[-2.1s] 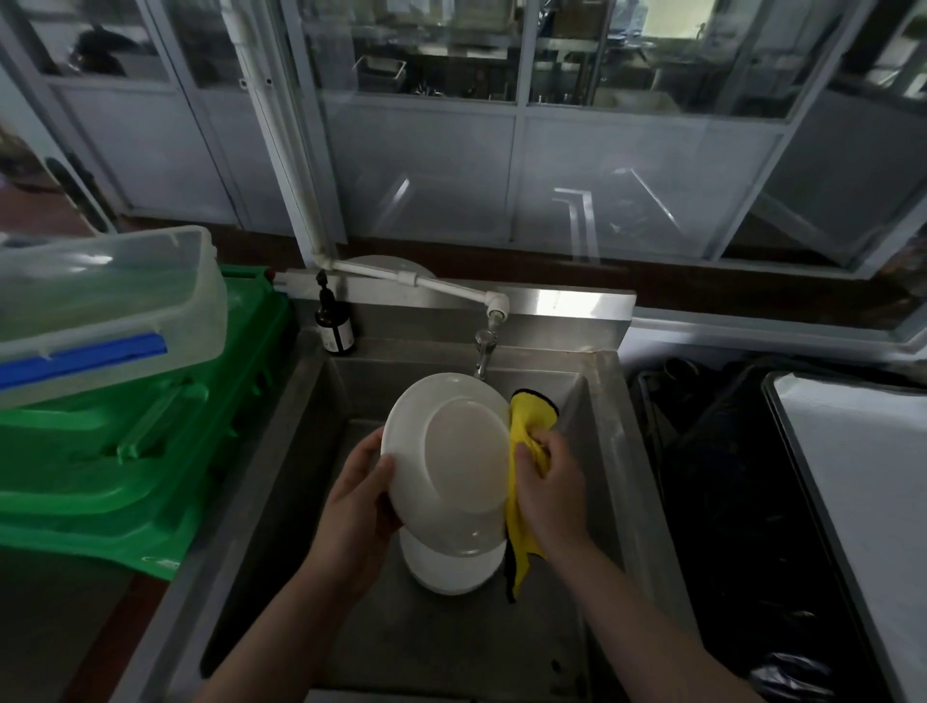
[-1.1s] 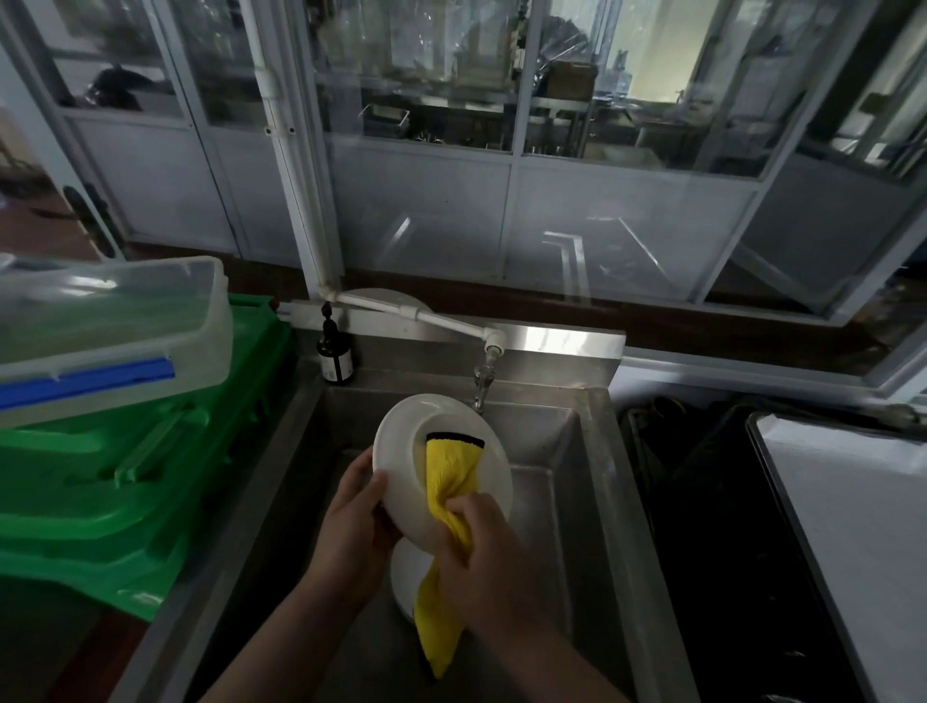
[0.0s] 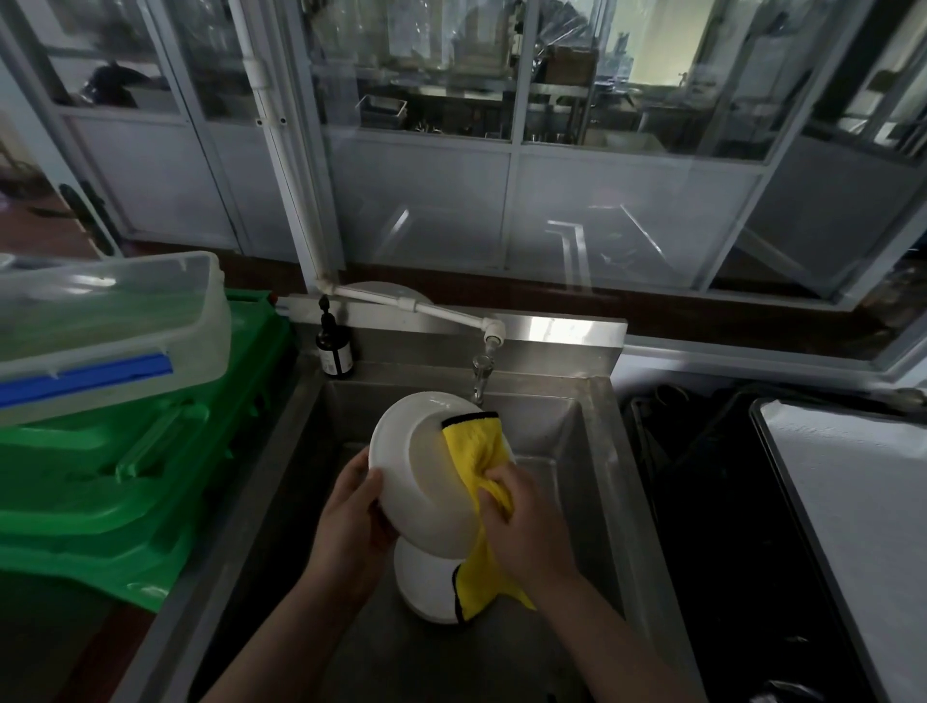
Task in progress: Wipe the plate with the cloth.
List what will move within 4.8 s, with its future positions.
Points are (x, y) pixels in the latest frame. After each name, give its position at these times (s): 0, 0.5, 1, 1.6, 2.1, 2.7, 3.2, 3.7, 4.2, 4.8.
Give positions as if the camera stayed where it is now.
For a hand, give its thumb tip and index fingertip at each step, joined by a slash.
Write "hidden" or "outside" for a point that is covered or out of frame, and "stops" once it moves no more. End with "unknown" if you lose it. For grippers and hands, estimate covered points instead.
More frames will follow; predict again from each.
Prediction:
white plate: (442, 474) (446, 475) (443, 467) (432, 462) (429, 463) (456, 492) (454, 467) (477, 483) (505, 496) (510, 502)
yellow cloth with black trim: (484, 500) (524, 518) (505, 499) (440, 532) (469, 516) (539, 511) (517, 546) (593, 564) (656, 602) (631, 609)
left hand: (379, 467)/(382, 440) (382, 467)/(386, 439) (384, 458)/(390, 432) (367, 464)/(371, 439) (364, 468)/(367, 442) (381, 482)/(393, 456) (399, 470)/(400, 442) (409, 471)/(421, 450) (437, 474)/(448, 452) (440, 478)/(452, 455)
right hand: (479, 487)/(481, 477) (527, 464)/(530, 460) (500, 483)/(505, 477) (440, 558)/(441, 546) (485, 533)/(482, 525) (544, 494)/(546, 473) (524, 530)/(529, 513) (609, 536)/(615, 521) (706, 572)/(711, 555) (669, 537)/(666, 525)

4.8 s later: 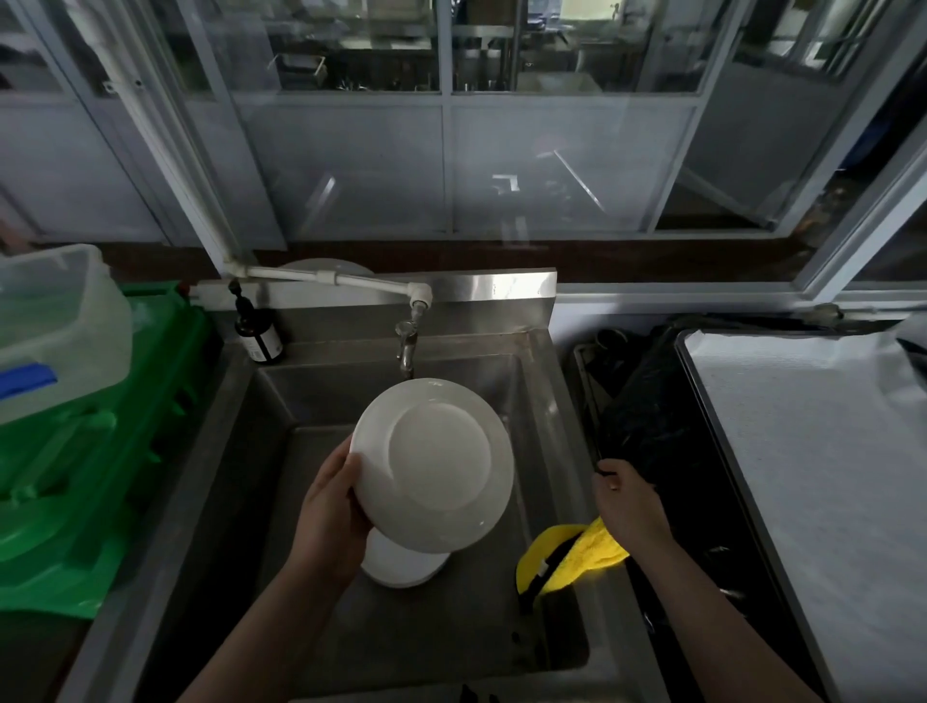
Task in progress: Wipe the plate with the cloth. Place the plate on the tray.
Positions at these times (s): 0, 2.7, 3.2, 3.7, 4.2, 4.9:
white plate: (432, 465) (601, 548) (836, 583) outside outside outside
left hand: (356, 453)/(368, 427) (540, 483)/(566, 477) (786, 506)/(754, 487) (872, 519)/(867, 511) (900, 512)/(863, 522) (875, 511)/(836, 482)
right hand: (595, 475)/(595, 464) (677, 505)/(682, 528) outside outside outside (908, 556)/outside

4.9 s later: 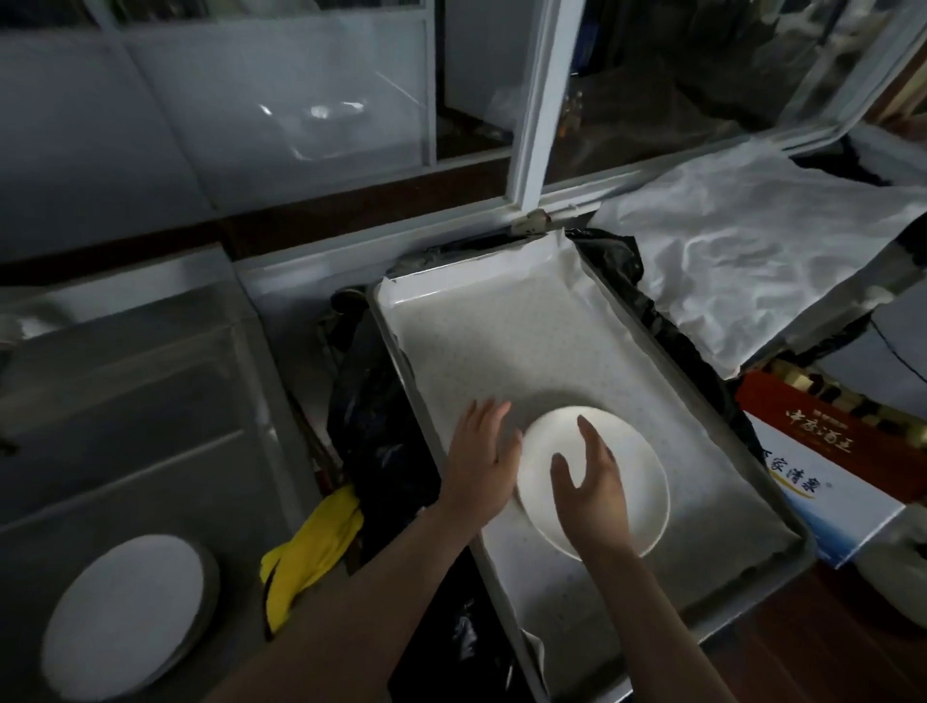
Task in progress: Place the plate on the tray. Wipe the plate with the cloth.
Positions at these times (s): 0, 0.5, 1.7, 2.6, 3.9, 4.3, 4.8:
white plate: (125, 616) (125, 616) (125, 616) (132, 624) (100, 681) (87, 686) (59, 674)
left hand: (519, 428)/(505, 402) (267, 488)/(278, 470) (32, 695)/(61, 702) (40, 668)/(49, 685) outside outside outside
right hand: (556, 455)/(581, 422) (319, 496)/(328, 453) (166, 617)/(193, 588) (193, 576)/(201, 585) (191, 631)/(182, 644) (185, 625)/(175, 638) (157, 607)/(152, 622)

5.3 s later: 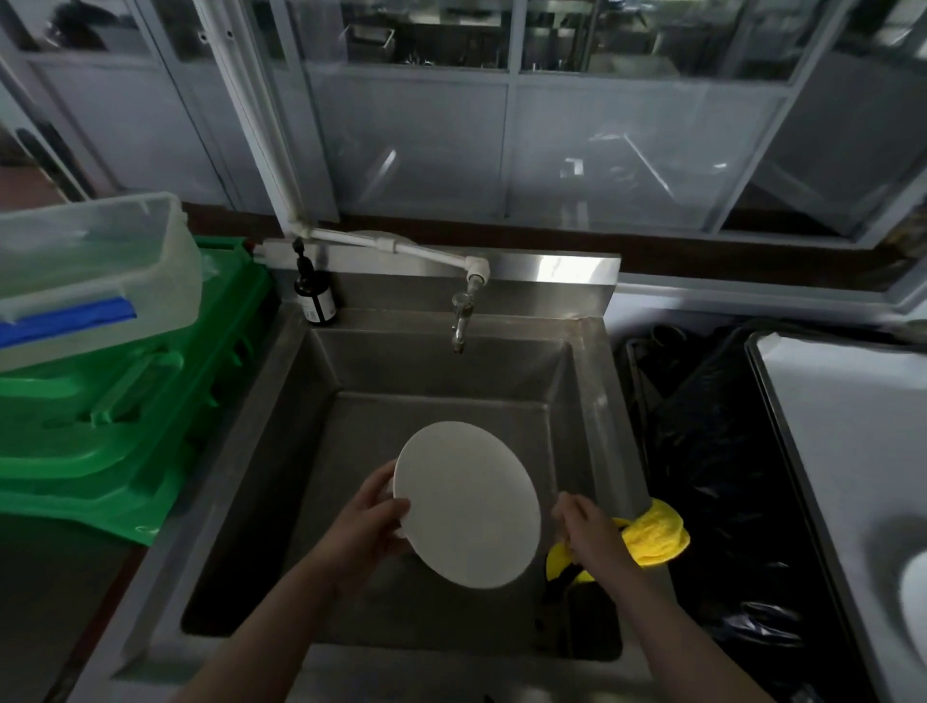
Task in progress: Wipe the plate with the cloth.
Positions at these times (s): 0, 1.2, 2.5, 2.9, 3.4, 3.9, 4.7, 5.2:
white plate: (466, 504) (412, 492) (486, 463) (500, 466) (523, 474) (519, 472) (513, 471) (510, 469)
yellow cloth with black trim: (630, 544) (628, 543) (591, 494) (591, 480) (573, 430) (507, 431) (568, 488) (552, 517)
left hand: (411, 504)/(414, 465) (386, 491)/(364, 457) (435, 480)/(433, 434) (451, 475)/(447, 426) (468, 470)/(476, 419) (468, 472)/(484, 426) (463, 482)/(467, 422) (463, 478)/(472, 417)
right hand: (560, 494)/(554, 520) (576, 555)/(574, 536) (556, 491)/(565, 460) (558, 469)/(562, 454) (545, 399)/(552, 377) (479, 433)/(478, 410) (565, 416)/(568, 416) (555, 428)/(559, 426)

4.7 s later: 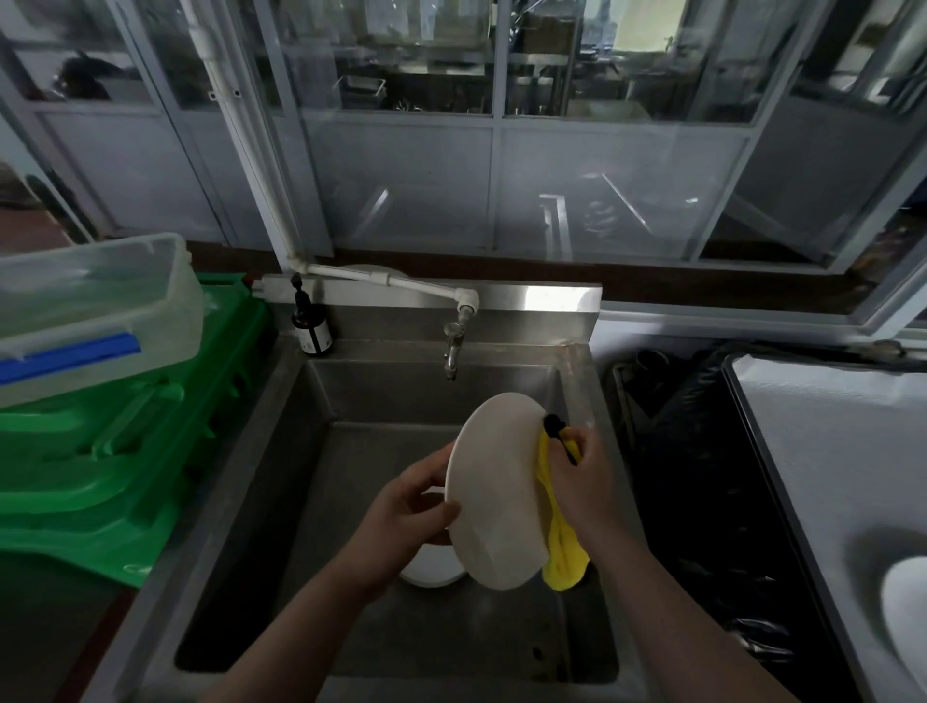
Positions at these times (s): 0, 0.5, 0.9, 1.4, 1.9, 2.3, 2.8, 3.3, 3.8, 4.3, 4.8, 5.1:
white plate: (505, 490) (502, 488) (501, 484) (501, 495) (489, 480) (482, 483) (501, 481) (522, 498) (518, 469) (520, 469) (516, 464) (508, 469)
yellow cloth with black trim: (559, 507) (545, 536) (510, 451) (489, 485) (535, 512) (531, 551) (510, 497) (519, 528) (555, 510) (562, 542) (516, 491) (502, 508)
left hand: (457, 502)/(461, 444) (458, 498)/(465, 439) (458, 487)/(470, 429) (455, 493)/(471, 442) (445, 489)/(452, 430) (436, 495)/(441, 436) (452, 489)/(462, 430) (473, 496)/(482, 445) (467, 486)/(472, 426) (468, 484)/(476, 425) (472, 476)/(481, 420) (464, 475)/(474, 420)
right hand: (553, 437)/(557, 437) (544, 448)/(548, 447) (495, 429)/(505, 402) (471, 450)/(473, 431) (523, 439)/(527, 427) (527, 470)/(532, 470) (488, 439)/(490, 430) (479, 469)/(476, 463) (533, 453)/(536, 452) (549, 469)/(550, 467) (498, 436)/(501, 411) (475, 448)/(464, 436)

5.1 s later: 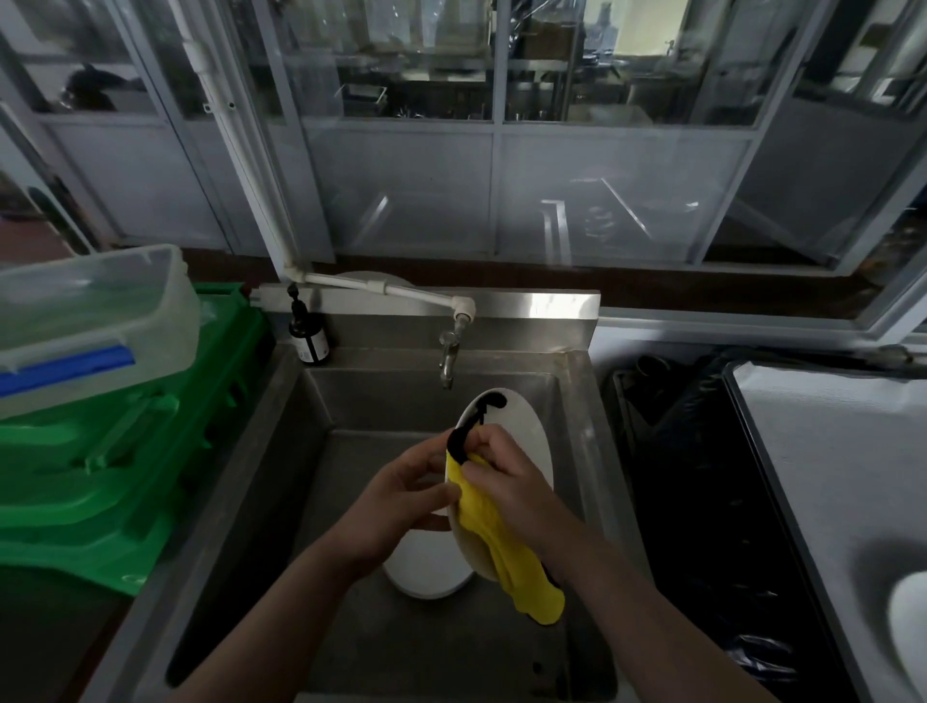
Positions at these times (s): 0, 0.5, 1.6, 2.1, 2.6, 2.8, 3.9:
white plate: (500, 484) (505, 483) (483, 481) (484, 498) (475, 496) (475, 488) (446, 466)
yellow cloth with black trim: (492, 525) (516, 542) (492, 570) (477, 580) (499, 584) (521, 583) (475, 563)
left hand: (455, 490)/(465, 433) (455, 497)/(464, 440) (442, 503)/(443, 441) (437, 513)/(446, 457) (429, 509)/(430, 457) (432, 505)/(430, 453) (424, 508)/(435, 477)
right hand: (465, 463)/(454, 451) (484, 481)/(487, 478) (474, 514)/(473, 507) (445, 508)/(434, 507) (472, 552)/(464, 552) (496, 546)/(484, 539) (457, 527)/(456, 506)

